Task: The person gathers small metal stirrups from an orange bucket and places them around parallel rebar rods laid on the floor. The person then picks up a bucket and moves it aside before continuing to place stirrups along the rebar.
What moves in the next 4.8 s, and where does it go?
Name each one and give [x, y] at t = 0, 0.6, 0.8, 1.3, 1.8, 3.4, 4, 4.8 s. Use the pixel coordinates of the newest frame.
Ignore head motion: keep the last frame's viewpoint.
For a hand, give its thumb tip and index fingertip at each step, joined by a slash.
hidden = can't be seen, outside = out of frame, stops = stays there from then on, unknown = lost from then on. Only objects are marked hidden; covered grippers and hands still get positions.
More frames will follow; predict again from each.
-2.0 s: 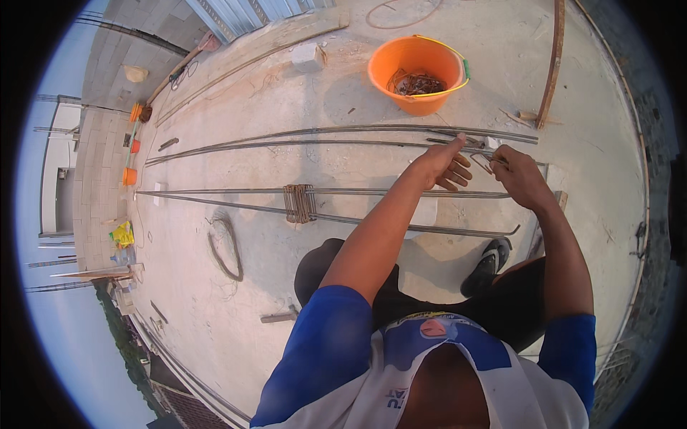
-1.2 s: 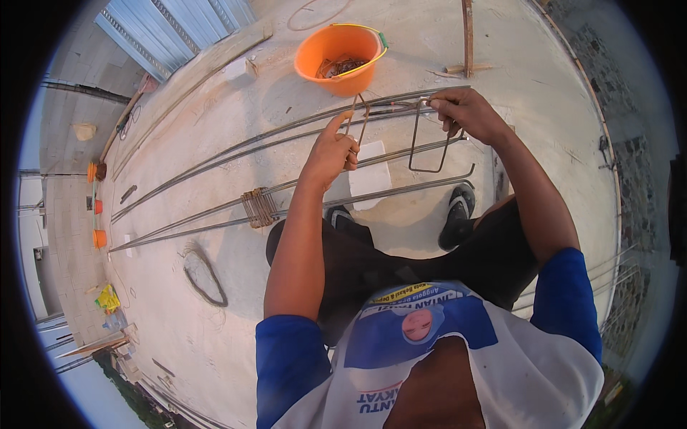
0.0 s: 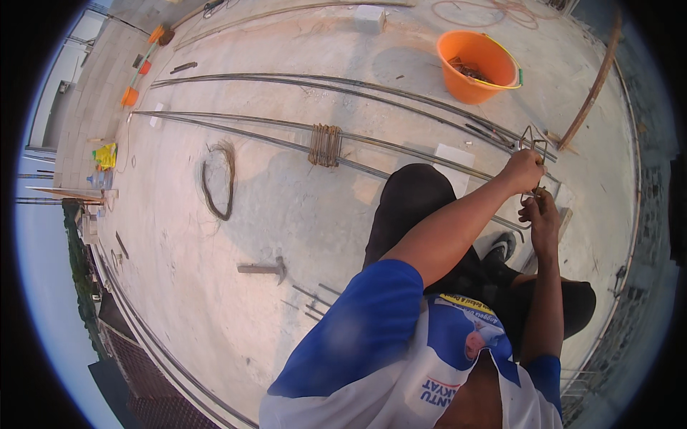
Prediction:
rectangular metal stirrup: [534, 172] [555, 197] [553, 192] [542, 166] [546, 223] [519, 228] [515, 226] [479, 200]
rectangular metal stirrup: [529, 149] [529, 141] [553, 174] [528, 155] [537, 140] [537, 145] [541, 141] [525, 107]
left hand: [542, 168]/[537, 169] [543, 155]/[537, 162] [547, 188]/[538, 192] [536, 186]/[533, 184] [528, 158]/[530, 160] [528, 162]/[529, 164] [530, 157]/[531, 157] [494, 109]/[498, 112]
right hand: [532, 199]/[530, 190] [585, 211]/[580, 203] [582, 189]/[577, 183] [540, 176]/[530, 174] [542, 236]/[539, 239] [523, 240]/[523, 242] [517, 236]/[516, 238] [478, 214]/[478, 218]

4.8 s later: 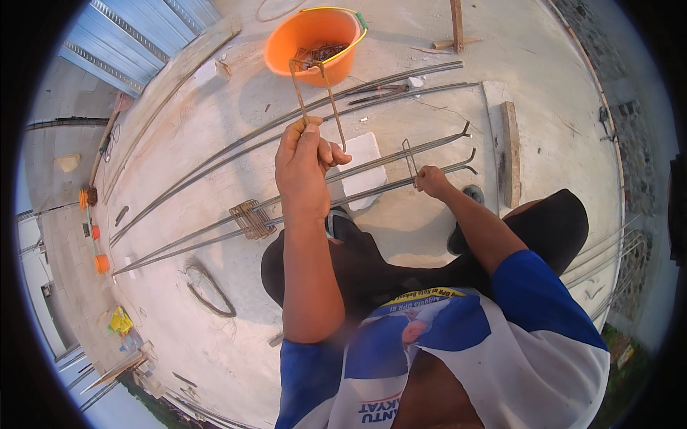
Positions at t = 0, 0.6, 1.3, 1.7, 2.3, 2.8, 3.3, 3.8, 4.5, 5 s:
rectangular metal stirrup: [410, 163] [398, 172] [402, 170] [403, 170] [392, 177] [348, 183] [325, 186] stops
rectangular metal stirrup: [318, 107] [297, 256] [299, 246] [299, 246] [299, 246] [299, 246] [299, 246] [296, 252] [314, 249] [263, 186]
left hand: [303, 129]/[316, 121] [296, 271]/[298, 267] [293, 224]/[301, 218] [287, 211]/[293, 198] [287, 213]/[291, 199] [277, 209]/[282, 192] [282, 208]/[289, 191] [302, 229]/[303, 229] [312, 261]/[311, 258] [257, 208]/[258, 197]
right hand: [415, 180]/[419, 182] [400, 194]/[403, 195] [410, 188]/[414, 190] [412, 189]/[416, 191] [404, 197]/[407, 199] [361, 204]/[366, 207] [337, 208]/[343, 204] [390, 209]/[392, 204] [404, 210]/[405, 203] [376, 154]/[373, 141]

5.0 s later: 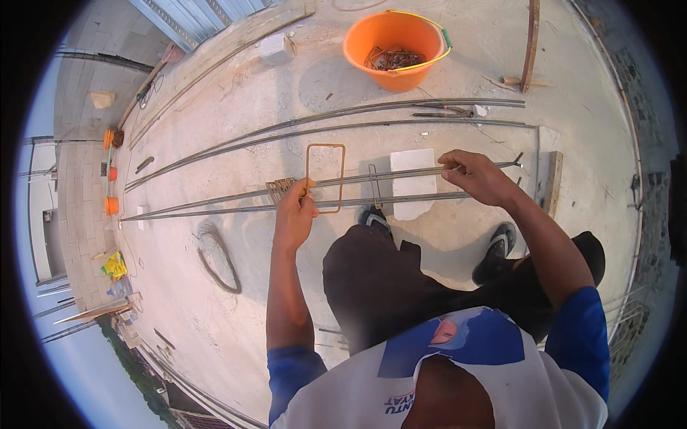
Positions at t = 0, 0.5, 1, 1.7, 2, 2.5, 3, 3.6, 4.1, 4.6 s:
rectangular metal stirrup: [324, 178] [505, 148] [515, 125] [511, 177] [509, 178] [489, 180] [483, 174] [480, 177] [478, 183] [456, 185]
bundle of hooked rebar rods: [327, 193] [327, 193] [327, 193] [346, 192] [347, 191] [343, 193] [343, 193] [352, 189] stops
thin tie wire: [494, 139] [494, 139] [494, 139] [494, 139] [494, 139] [494, 139] [494, 139] [480, 135] [472, 112] [477, 86]
left hand: [310, 199]/[313, 187] [449, 134]/[446, 125] [485, 144]/[484, 150] [455, 200]/[450, 196] [456, 200]/[453, 196] [452, 200]/[449, 197] [446, 200]/[441, 197] [486, 194]/[478, 198] [480, 192]/[478, 197] [454, 193]/[448, 192]
right hand: [446, 175]/[443, 161] [539, 146]/[521, 148] [513, 155]/[500, 155] [521, 188]/[520, 191] [514, 196]/[518, 194] [489, 200]/[491, 200] [505, 160]/[508, 165] [487, 145]/[488, 142] [491, 123]/[490, 124] [507, 105]/[505, 105]

